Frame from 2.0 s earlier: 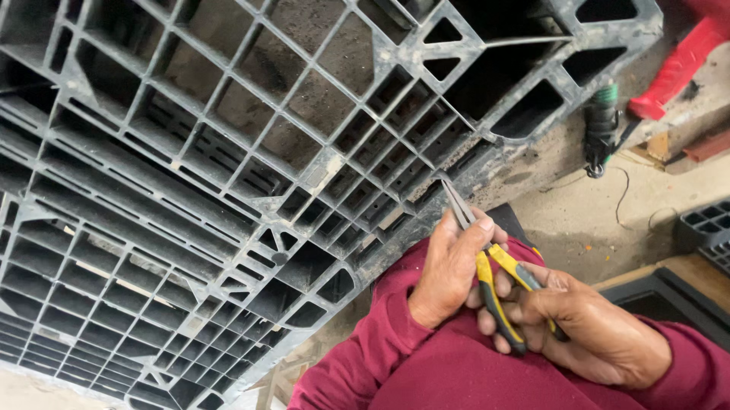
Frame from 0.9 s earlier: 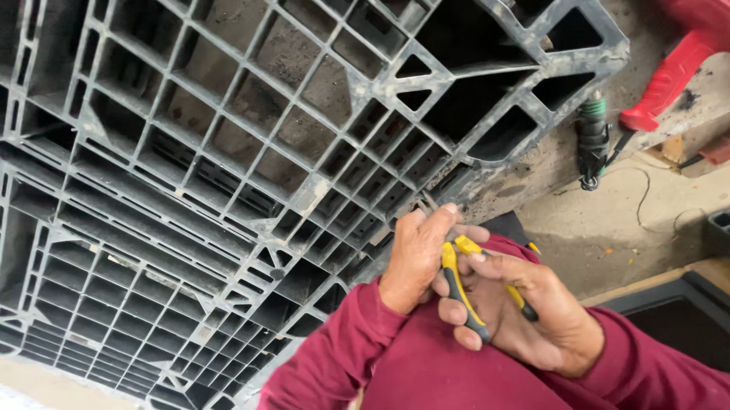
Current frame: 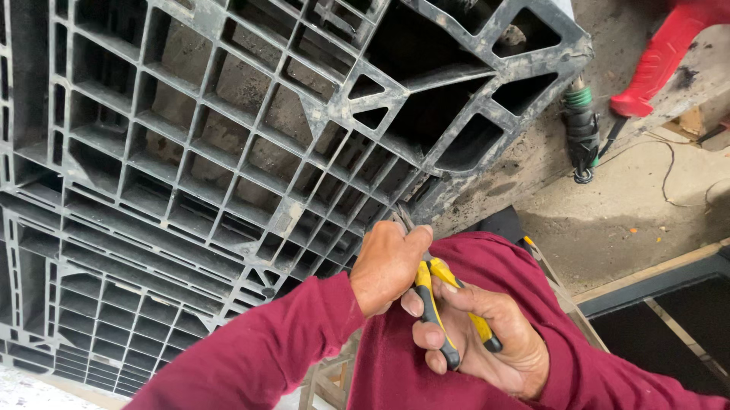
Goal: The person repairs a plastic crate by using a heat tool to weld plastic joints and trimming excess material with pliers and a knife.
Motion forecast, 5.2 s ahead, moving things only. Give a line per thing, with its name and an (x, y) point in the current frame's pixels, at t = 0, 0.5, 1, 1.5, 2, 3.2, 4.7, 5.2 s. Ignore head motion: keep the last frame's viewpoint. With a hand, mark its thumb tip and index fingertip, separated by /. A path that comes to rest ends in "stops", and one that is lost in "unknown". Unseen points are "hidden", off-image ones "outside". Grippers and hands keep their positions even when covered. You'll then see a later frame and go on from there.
yellow-handled needle-nose pliers: (430, 268) (420, 261) (420, 261) (414, 265) (408, 274) (415, 277) (407, 282) (380, 323)
left hand: (426, 226)/(414, 255) (421, 226)/(438, 246) (413, 237)/(436, 233) (412, 234)/(423, 230) (417, 250)/(422, 274) (433, 246)/(437, 259) (407, 163)/(387, 156) (416, 158)/(395, 161)
right hand: (447, 284)/(416, 279) (441, 290)/(394, 280) (415, 273)/(386, 285) (405, 287)/(382, 287) (424, 306)/(401, 289) (446, 308)/(421, 289) (441, 334)/(405, 299) (387, 393)/(341, 339)

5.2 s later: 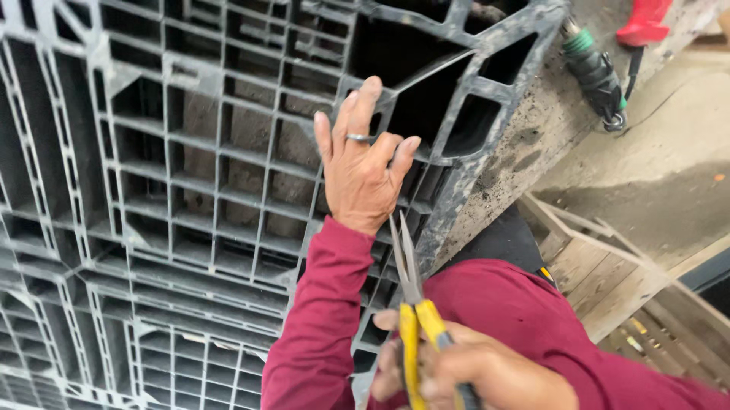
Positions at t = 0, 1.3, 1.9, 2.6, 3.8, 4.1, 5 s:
yellow-handled needle-nose pliers: (416, 310) (508, 138) (510, 73) stops
green-handled soldering iron: (578, 44) (559, 66) (594, 62) (637, 240) (517, 231) (512, 224) (525, 216)
left hand: (416, 142)/(398, 150) (550, 137)/(498, 121) (542, 102)/(521, 91) (370, 224)/(321, 202) (369, 215)/(333, 203) stops
right hand: (425, 369)/(376, 326) (575, 97)/(603, 39) (635, 89)/(612, 65) (654, 296)/(601, 224) (497, 244)/(557, 306) (495, 248)/(552, 307) (509, 231)/(496, 280)

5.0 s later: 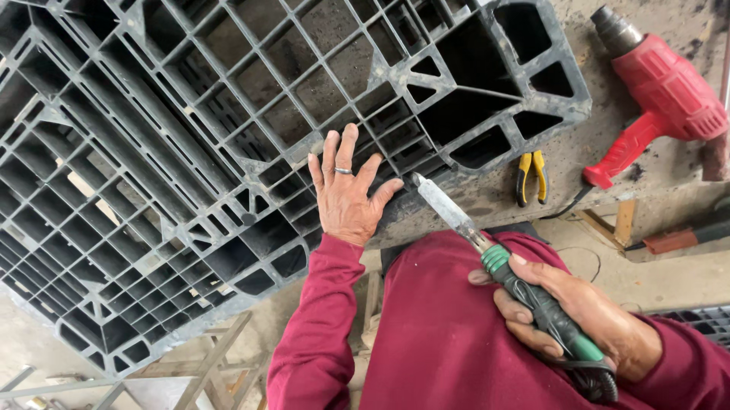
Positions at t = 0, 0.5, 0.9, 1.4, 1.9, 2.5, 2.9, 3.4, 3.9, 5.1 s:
green-handled soldering iron: (496, 260) (485, 258) (486, 258) (474, 268) (467, 267) (467, 272) (466, 273) (467, 272) (471, 268) (485, 260)
left hand: (402, 183)/(378, 160) (398, 180)/(376, 158) (397, 183)/(374, 158) (392, 180)/(368, 154) (389, 177)/(364, 152) (388, 177)/(364, 152) stops
right hand: (516, 255)/(475, 284) (504, 254)/(464, 281) (508, 265)/(493, 291) (494, 281)/(487, 300) (490, 282)/(479, 302) (492, 284)/(482, 318) (490, 281)/(481, 318) (490, 280)/(478, 317) (495, 275)/(483, 316) (509, 263)/(511, 305)

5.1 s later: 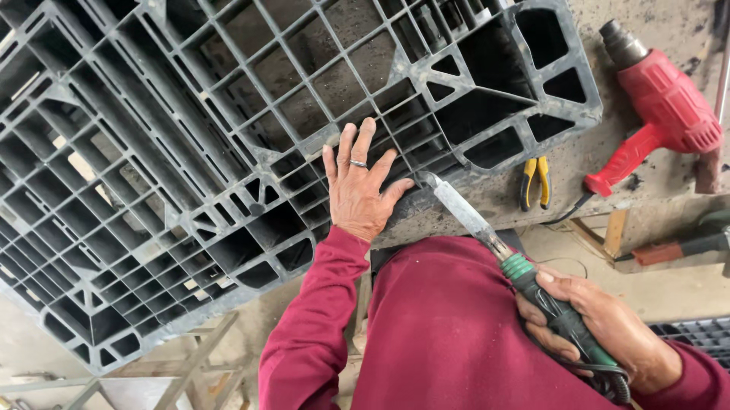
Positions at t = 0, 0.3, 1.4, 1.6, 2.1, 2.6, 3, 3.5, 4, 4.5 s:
green-handled soldering iron: (516, 268) (522, 262) (565, 205) (563, 206) (565, 213) (561, 209) (564, 205) (555, 209) (566, 252) (519, 232)
left hand: (412, 185)/(393, 156) (414, 184)/(395, 156) (443, 205)/(399, 140) (442, 204)/(397, 140) (443, 205)/(398, 140) (443, 204)/(399, 139) (442, 203)/(393, 137) (439, 202)/(390, 135) (404, 152)/(388, 125) (451, 49)/outside
right hand: (541, 271)/(542, 313) (547, 266)/(549, 307) (594, 237)/(573, 207) (595, 236)/(575, 223) (586, 241)/(567, 192) (582, 236)/(567, 189) (583, 232)/(572, 210) (573, 226)/(568, 227) (581, 297)/(577, 231) (539, 288)/(532, 216)

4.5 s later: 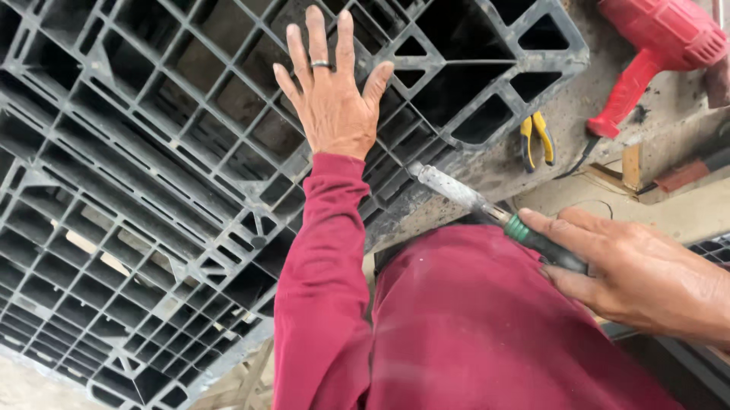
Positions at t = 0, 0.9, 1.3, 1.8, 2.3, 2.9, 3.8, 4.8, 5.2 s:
green-handled soldering iron: (517, 228) (510, 237) (530, 212) (501, 156) (521, 162) (521, 162) (557, 260) (472, 277) (473, 263)
left hand: (392, 67)/(345, 19) (409, 112)/(390, 63) (412, 110)/(393, 62) (409, 107)/(390, 60) (413, 109)/(391, 58) (411, 107)/(390, 57) (404, 109)/(391, 69) (410, 117)/(401, 74) (412, 120)/(402, 75)
right hand: (553, 282)/(525, 208) (539, 286)/(518, 222) (581, 251)/(528, 199) (572, 171)/(494, 165) (586, 183)/(502, 190) (594, 178)/(507, 188) (590, 307)/(570, 256) (483, 332)/(476, 278) (518, 314)/(475, 260)

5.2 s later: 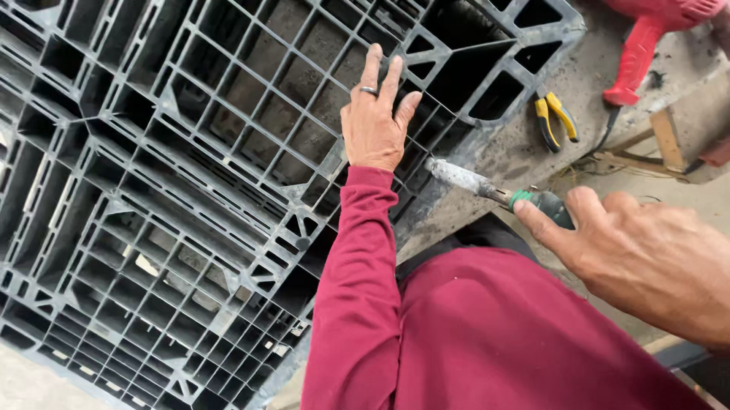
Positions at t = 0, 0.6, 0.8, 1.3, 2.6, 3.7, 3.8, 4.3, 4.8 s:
green-handled soldering iron: (521, 202) (514, 207) (508, 210) (501, 213) (508, 212) (436, 253) (435, 251) (408, 232) (411, 226)
left hand: (420, 91)/(398, 55) (416, 98)/(390, 52) (415, 101)/(393, 49) (414, 104)/(393, 47) (412, 106)/(393, 50) (409, 101)/(385, 53) stops
right hand: (590, 240)/(523, 199) (575, 260)/(515, 221) (561, 261)/(502, 221) (552, 266)/(498, 222) (556, 261)/(502, 224) (427, 299)/(421, 291) (429, 299)/(423, 298) (384, 267)/(375, 268) (386, 273)/(382, 252)

